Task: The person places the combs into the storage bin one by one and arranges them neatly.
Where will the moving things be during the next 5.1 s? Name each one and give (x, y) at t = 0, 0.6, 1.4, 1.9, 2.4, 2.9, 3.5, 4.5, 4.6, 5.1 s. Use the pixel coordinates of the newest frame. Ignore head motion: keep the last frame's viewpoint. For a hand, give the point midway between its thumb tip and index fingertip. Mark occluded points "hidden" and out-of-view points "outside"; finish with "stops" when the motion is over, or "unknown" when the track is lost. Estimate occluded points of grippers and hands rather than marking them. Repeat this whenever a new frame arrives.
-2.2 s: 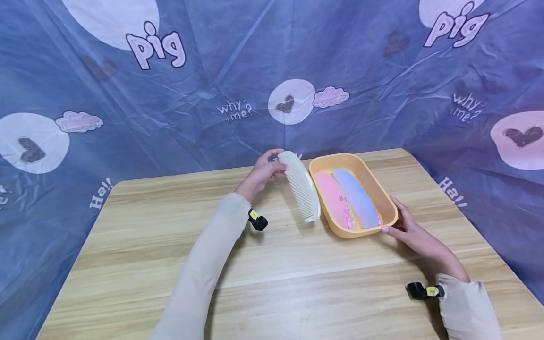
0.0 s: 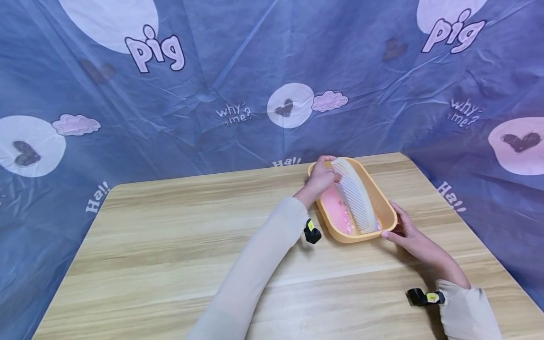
left hand: (346, 168) (344, 171) (346, 174) (347, 174) (347, 176) (349, 177) (356, 184) (361, 201) stops

